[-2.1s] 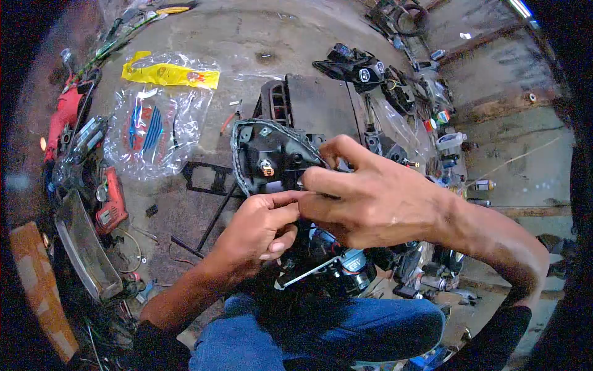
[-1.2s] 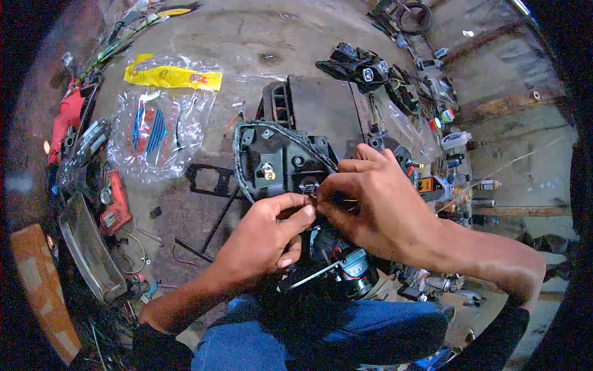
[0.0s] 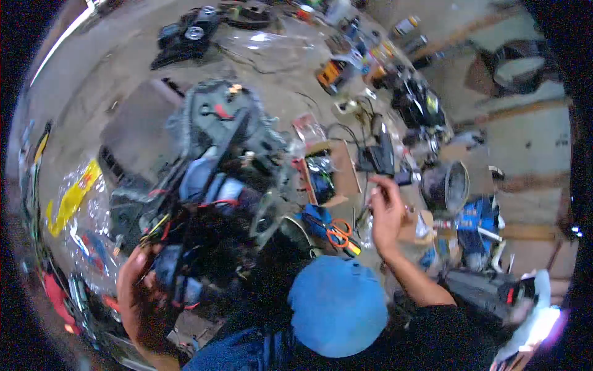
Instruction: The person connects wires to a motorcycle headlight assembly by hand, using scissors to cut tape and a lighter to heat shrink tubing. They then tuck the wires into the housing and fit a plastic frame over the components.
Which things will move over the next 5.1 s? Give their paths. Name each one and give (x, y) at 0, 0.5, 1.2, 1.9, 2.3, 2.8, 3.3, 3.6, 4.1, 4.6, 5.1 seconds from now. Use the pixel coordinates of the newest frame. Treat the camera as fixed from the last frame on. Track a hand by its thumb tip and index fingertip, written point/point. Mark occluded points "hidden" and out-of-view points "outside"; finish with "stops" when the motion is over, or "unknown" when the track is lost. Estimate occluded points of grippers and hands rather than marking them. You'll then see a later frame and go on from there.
red, yellow and black lamp wires: (156, 230) (143, 236) (156, 232) (154, 238) (147, 246) (145, 249) (143, 251) (147, 248) (150, 241) stops
dark-handled pliers: hidden hidden hidden hidden (195, 166) (134, 261) (137, 259) (142, 255) (137, 254) (131, 259) (131, 270)
left hand: (138, 255)/(160, 244) (142, 242)/(154, 236) (138, 249)/(150, 238) (143, 254)/(162, 248) (139, 261)/(159, 255) (135, 260)/(155, 250) (132, 261)/(156, 253) (135, 257)/(157, 251) (142, 251)/(158, 243) stops
right hand: (375, 190)/(374, 179) (344, 259)/(345, 256) (343, 251)/(350, 239) (403, 211)/(385, 188) (313, 155)/(108, 68) (155, 247)/(95, 233) (159, 262)/(114, 246) (165, 260)/(126, 250) (164, 285)/(118, 221) (158, 278)/(106, 230) (106, 274)/(152, 257)

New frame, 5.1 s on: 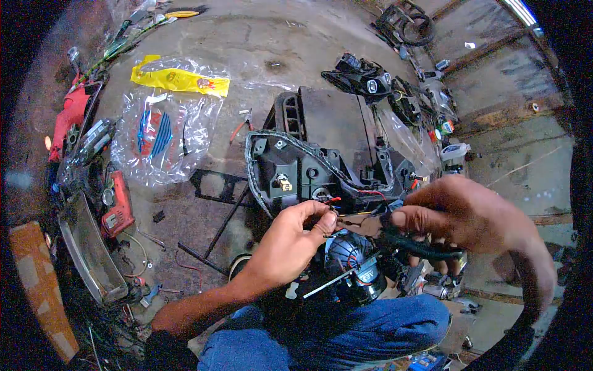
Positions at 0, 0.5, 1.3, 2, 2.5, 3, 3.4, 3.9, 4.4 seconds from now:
red, yellow and black lamp wires: (345, 216) (345, 216) (345, 216) (351, 216) (343, 216) (319, 209) (321, 210) (330, 211) (334, 211)
dark-handled pliers: (394, 232) (392, 225) (397, 232) (491, 255) (416, 296) (367, 316) hidden hidden hidden
left hand: (337, 215)/(335, 219) (338, 215)/(334, 221) (335, 215)/(334, 225) (332, 229)/(322, 219) (336, 221)/(327, 220) (309, 221)/(306, 212) (311, 222)/(307, 214) (322, 222)/(314, 219) (328, 219)/(318, 218)
right hand: (395, 220)/(403, 236) (408, 255)/(406, 208) (409, 205)/(415, 248) (502, 258)/(488, 259) (425, 301)/(407, 302) (370, 326)/(359, 328) (337, 324)/(332, 325) (332, 322)/(329, 322) (324, 324)/(322, 324)

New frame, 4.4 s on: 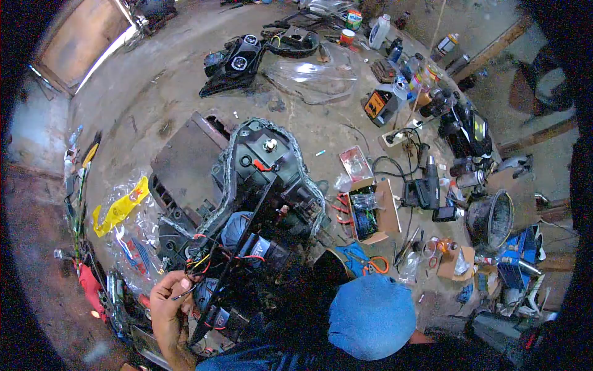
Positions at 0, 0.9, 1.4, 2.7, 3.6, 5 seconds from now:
red, yellow and black lamp wires: (197, 263) (198, 263) (198, 264) (188, 278) (186, 271) (185, 272)
right hand: (369, 295)/(369, 295) (371, 284)/(372, 284) (373, 279)/(373, 279) (326, 251)/(314, 239) (185, 279)/(181, 269) (186, 279)/(180, 270)

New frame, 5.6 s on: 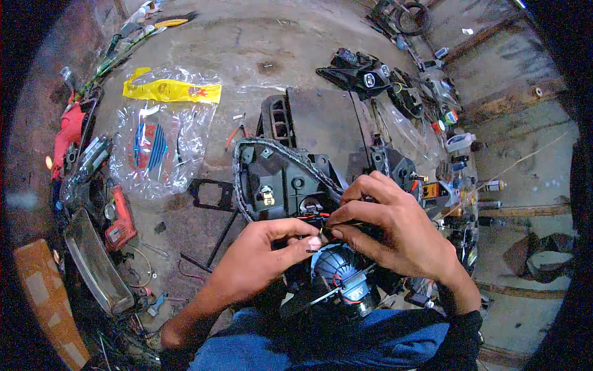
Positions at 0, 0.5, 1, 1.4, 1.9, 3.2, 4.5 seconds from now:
black headlight housing: (306, 187) (306, 187) (306, 187) (306, 187) (319, 187) (334, 170) (327, 209)
twin projector lamps on black bracket: (359, 274) (359, 274) (359, 274) (359, 274) (367, 251) (416, 235) (410, 186)
red, yellow and black lamp wires: (324, 227) (325, 225) (328, 225) (366, 225) stops
left hand: (318, 247)/(317, 242) (322, 239)/(313, 237) (313, 231)/(311, 228) (308, 162)/(304, 149) (357, 200)/(351, 184) (396, 186)/(384, 173) (367, 239)/(356, 224)
right hand: (343, 234)/(343, 224) (344, 236)/(340, 224) (363, 231)/(357, 207) (448, 263)/(444, 254) (377, 269)/(367, 260) (409, 247)/(402, 223) (403, 181)/(389, 155)

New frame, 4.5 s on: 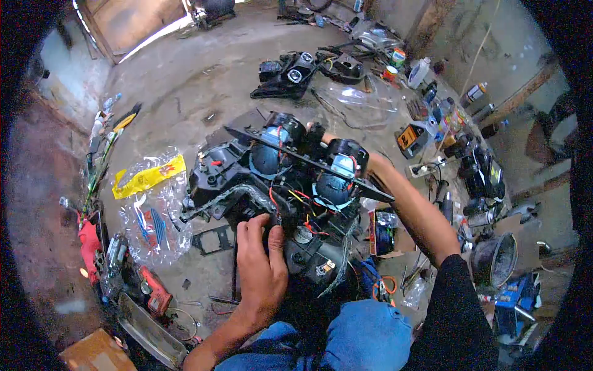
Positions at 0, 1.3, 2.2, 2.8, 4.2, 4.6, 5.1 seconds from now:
black headlight housing: (273, 213) (286, 226) stops
twin projector lamps on black bracket: (306, 160) (299, 167) (299, 167) (298, 171) (303, 163) stops
yellow lighter with green top: hidden hidden (391, 308) (394, 248) (381, 220) (352, 233) (359, 236)
left hand: (277, 228)/(268, 219) (254, 243)/(258, 231) (278, 170)/(277, 104) (228, 161)/(225, 138) (249, 162)/(235, 150) stops
right hand: (316, 155)/(299, 139) (384, 300)/(380, 303) (390, 309)/(395, 302) (372, 239)/(379, 212) (391, 211)/(377, 197) (350, 234)/(349, 221) (360, 228)/(356, 214)

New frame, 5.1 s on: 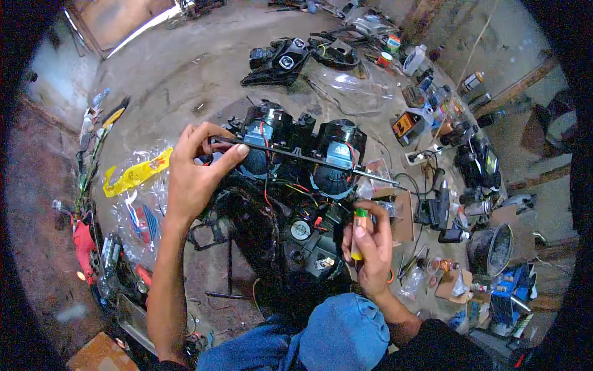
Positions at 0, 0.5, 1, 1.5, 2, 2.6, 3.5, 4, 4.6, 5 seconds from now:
twin projector lamps on black bracket: (298, 150) (300, 150) (301, 150) (301, 149) (301, 148) (300, 148) (298, 148) (295, 151) (280, 150) (275, 148)
yellow lighter with green top: (359, 232) (361, 234) (344, 236) (335, 234) (332, 236) (333, 236) (337, 235) (369, 240) (336, 231) (346, 227)
right hand: (360, 223)/(355, 208) (363, 219)/(363, 205) (342, 226)/(344, 209) (331, 228)/(342, 212) (327, 230)/(338, 214) (329, 227)/(339, 212) (336, 228)/(347, 213) (369, 234)/(372, 215) (339, 238)/(342, 216) (346, 226)/(349, 207)

